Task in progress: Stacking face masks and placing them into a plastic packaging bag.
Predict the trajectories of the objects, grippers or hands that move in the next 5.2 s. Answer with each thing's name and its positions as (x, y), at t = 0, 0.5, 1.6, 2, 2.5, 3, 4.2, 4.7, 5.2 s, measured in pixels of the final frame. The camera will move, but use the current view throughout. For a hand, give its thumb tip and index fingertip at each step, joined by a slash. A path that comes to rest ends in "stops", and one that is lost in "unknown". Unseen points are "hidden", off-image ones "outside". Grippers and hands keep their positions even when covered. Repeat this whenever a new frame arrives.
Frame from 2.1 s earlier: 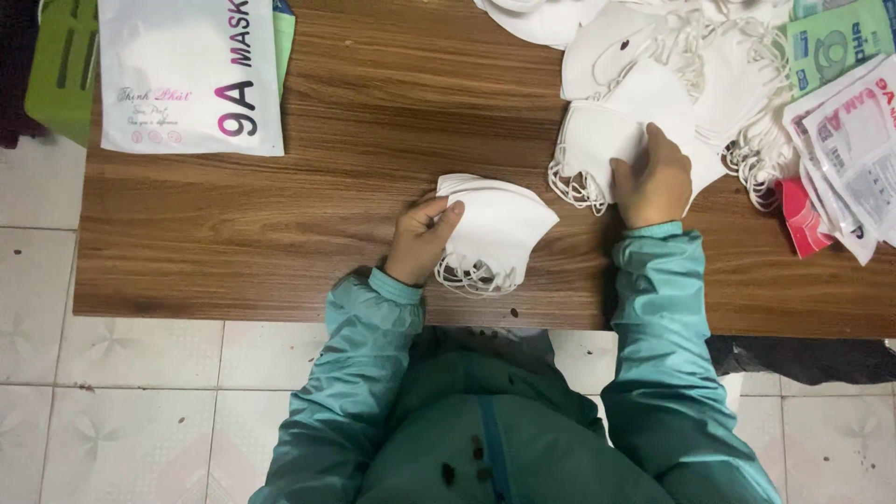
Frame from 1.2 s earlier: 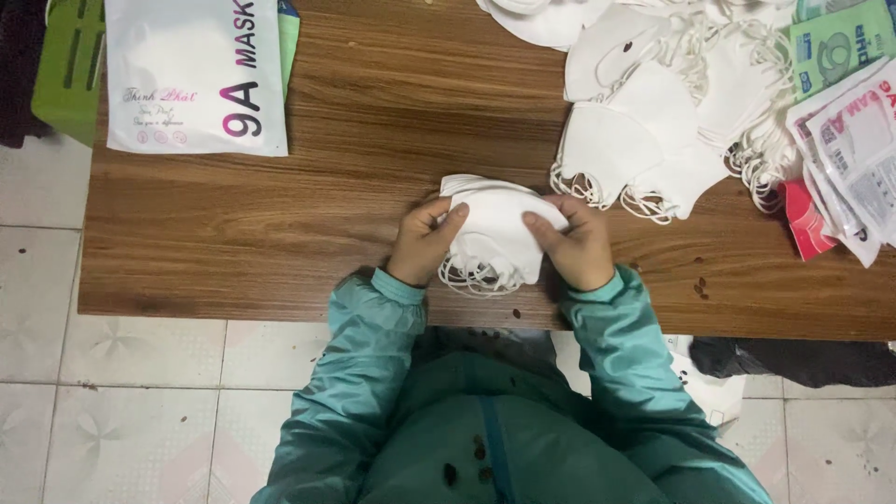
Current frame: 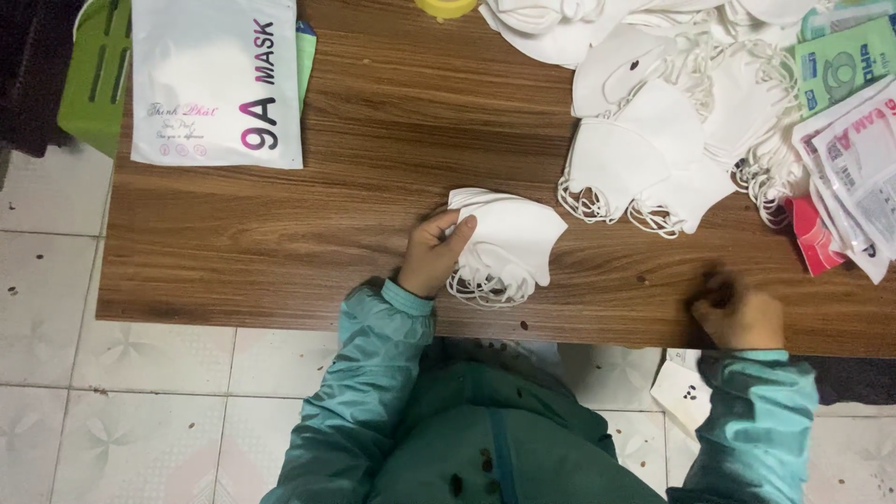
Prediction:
stack of white face masks: (505, 244) (505, 242) (513, 237) (517, 228) (496, 249) (513, 258) (473, 214) (472, 211) (492, 238)
small bunch of white face masks: hidden hidden hidden hidden (514, 196) (514, 196) (575, 181) (615, 167) (615, 167)
white folded face mask: hidden (633, 159) (610, 165) (648, 165) (534, 253) (516, 257) hidden hidden hidden
white folded face mask: hidden hidden hidden hidden hidden hidden hidden (637, 166) (514, 239)
left hand: (472, 220)/(474, 229) (473, 214)/(478, 210) (481, 211)/(484, 206) (482, 207)/(497, 187) (464, 221)/(478, 206) (465, 224)/(480, 210) (434, 188)/(442, 177) (435, 189)/(441, 177) (463, 204)/(474, 197)
right hand: (698, 305)/(709, 284) (550, 346)/(571, 322) (623, 183)/(659, 150) (700, 174)/(711, 178) (570, 231)/(582, 226) (555, 232)/(563, 228) (584, 190)/(611, 146) (669, 162)/(678, 159) (537, 218)/(544, 208)

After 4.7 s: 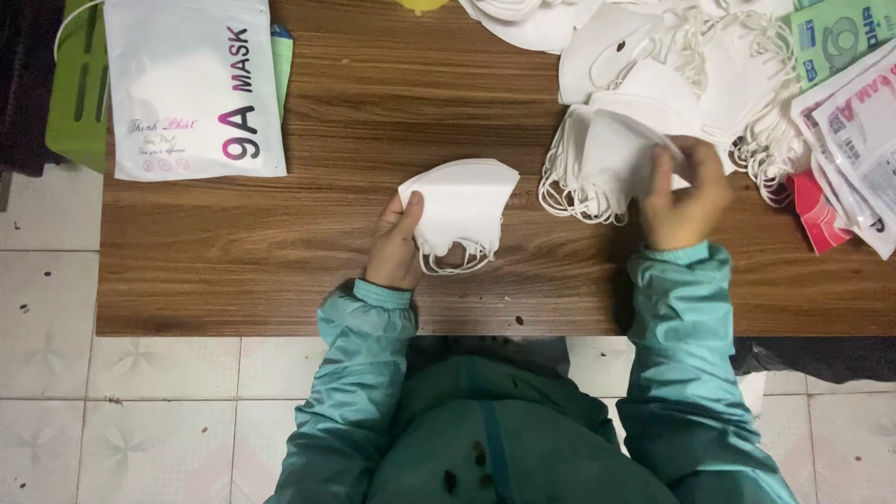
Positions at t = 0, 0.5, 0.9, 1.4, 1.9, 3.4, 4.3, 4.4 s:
stack of white face masks: (459, 210) (481, 237) (487, 241) (478, 225) (479, 224) (486, 231) (468, 227) (464, 230)
white folded face mask: (626, 154) (503, 236) (489, 241) hidden hidden hidden hidden hidden
white folded face mask: hidden (609, 155) (609, 155) (607, 151) (605, 174) (490, 233) hidden hidden
white folded face mask: hidden hidden hidden hidden hidden (607, 151) (550, 219) (525, 229)
left hand: (419, 191)/(426, 178) (448, 204)/(460, 196) (460, 214)/(466, 200) (441, 202)/(450, 193) (446, 203)/(455, 194) stops
right hand: (658, 148)/(667, 145) (525, 214)/(532, 203) (507, 220)/(513, 208) (608, 172)/(653, 125) (635, 166)/(653, 162) (605, 173)/(654, 125) (572, 193)/(590, 178) (539, 205)/(557, 188)

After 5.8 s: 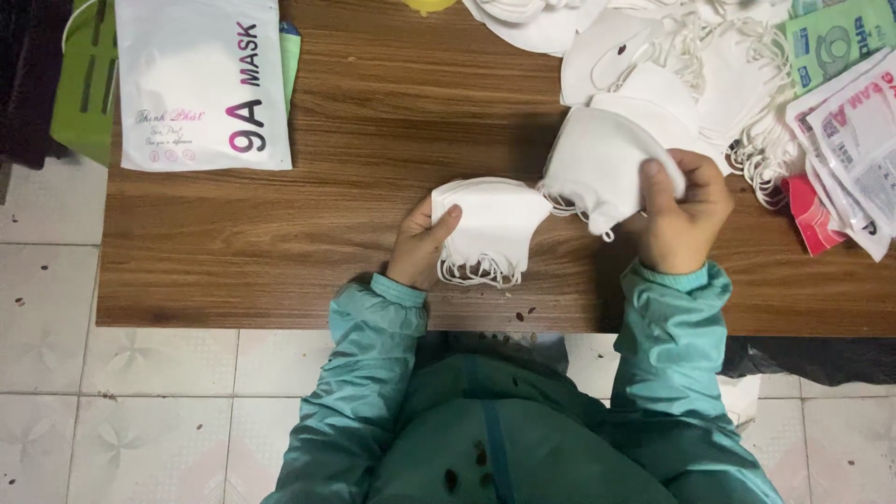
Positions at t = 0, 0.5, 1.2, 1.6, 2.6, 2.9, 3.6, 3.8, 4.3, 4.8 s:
stack of white face masks: (487, 227) (488, 230) (489, 229) (486, 228) (488, 266) (488, 229) (505, 246) (480, 259) (485, 279) (473, 264)
white folded face mask: (609, 165) (495, 226) hidden hidden hidden hidden hidden hidden hidden hidden
white folded face mask: hidden (603, 153) (601, 152) (581, 190) hidden hidden hidden hidden hidden hidden
left hand: (461, 204)/(463, 189) (465, 206)/(467, 193) (466, 208)/(466, 192) (465, 206)/(466, 191) (461, 231)/(447, 193) (431, 226)/(447, 194) (420, 220)/(424, 190) (443, 219)/(482, 215) (468, 275)/(466, 235) (463, 243)/(441, 216)
right hand: (651, 160)/(668, 156) (520, 207)/(528, 194) (602, 172)/(647, 128) (613, 171)/(625, 163) (506, 263)/(508, 232) (496, 264)/(503, 231) (505, 252)/(505, 233) (502, 265)/(493, 232) (503, 277)/(511, 223) (493, 271)/(507, 249)

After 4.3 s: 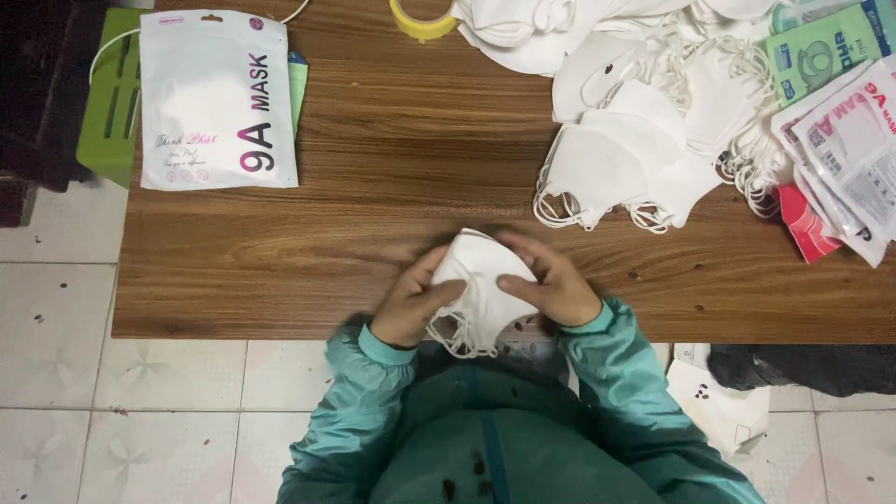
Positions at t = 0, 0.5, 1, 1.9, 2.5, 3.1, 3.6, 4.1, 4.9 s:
stack of white face masks: (480, 287) (468, 272) (470, 282) (472, 268) stops
left hand: (463, 284)/(462, 246) (457, 253)/(438, 228) (442, 246)/(445, 246) (447, 221)/(473, 223) stops
right hand: (498, 285)/(505, 233) (487, 279)/(500, 258) (513, 272)/(501, 261) (506, 251)/(500, 237) (494, 262)/(496, 236) (500, 254)/(493, 231) (490, 265)/(495, 229) (486, 263)/(486, 234) (485, 266)/(486, 232)

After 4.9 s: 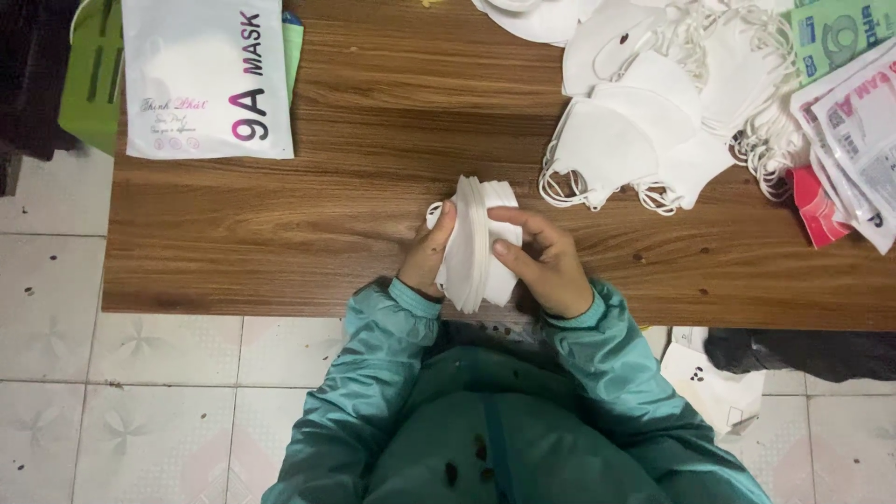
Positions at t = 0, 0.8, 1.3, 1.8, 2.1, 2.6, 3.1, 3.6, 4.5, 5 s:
stack of white face masks: (476, 242) (480, 245) (479, 246) (478, 243) (478, 244) (477, 243) (476, 243) (477, 241) (485, 245) (507, 227)
left hand: (454, 197)/(471, 198) (461, 195)/(474, 197) (460, 195)/(473, 197) (456, 195)/(471, 197) (459, 191)/(474, 195) (459, 194)/(474, 194) (459, 190)/(475, 189) (455, 194)/(472, 195) (469, 202)/(477, 203) (466, 238)/(489, 214)
right hand: (491, 244)/(493, 208) (504, 232)/(498, 200) (495, 238)/(497, 200) (509, 227)/(499, 199) (495, 236)/(496, 198) (503, 230)/(493, 204) (495, 242)/(492, 204) (494, 239)/(497, 197) (508, 236)/(518, 186) (542, 236)/(566, 206)

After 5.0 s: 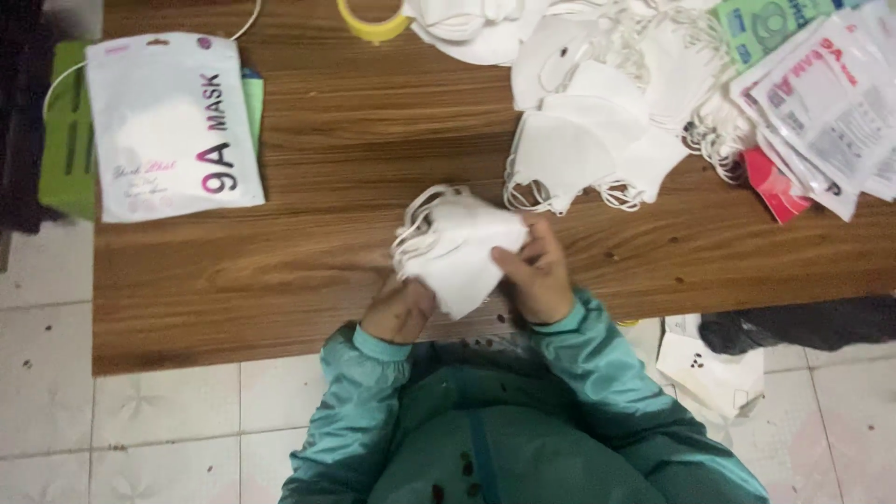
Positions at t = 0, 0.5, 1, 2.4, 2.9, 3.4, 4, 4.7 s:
stack of white face masks: (458, 249) (449, 260) (411, 242) (411, 239) (404, 244) (410, 245) (408, 242) (198, 301)
9A mask plastic bag with red print: (826, 105) (826, 105) (826, 105) (826, 105) (826, 105) (826, 105) (825, 59) (340, 277)
left hand: (416, 269)/(438, 239) (449, 277)/(431, 255) (430, 260)/(402, 237) (418, 262)/(410, 242) (416, 262)/(398, 235) (419, 267)/(410, 245) (415, 267)/(405, 245) (247, 284)/(203, 291)
right hand: (494, 251)/(512, 218) (490, 264)/(489, 238) (601, 261)/(607, 254) (653, 265)/(652, 245) (608, 382)/(581, 379) (738, 118)/(769, 93) (829, 97)/(831, 92) (305, 278)/(305, 230)

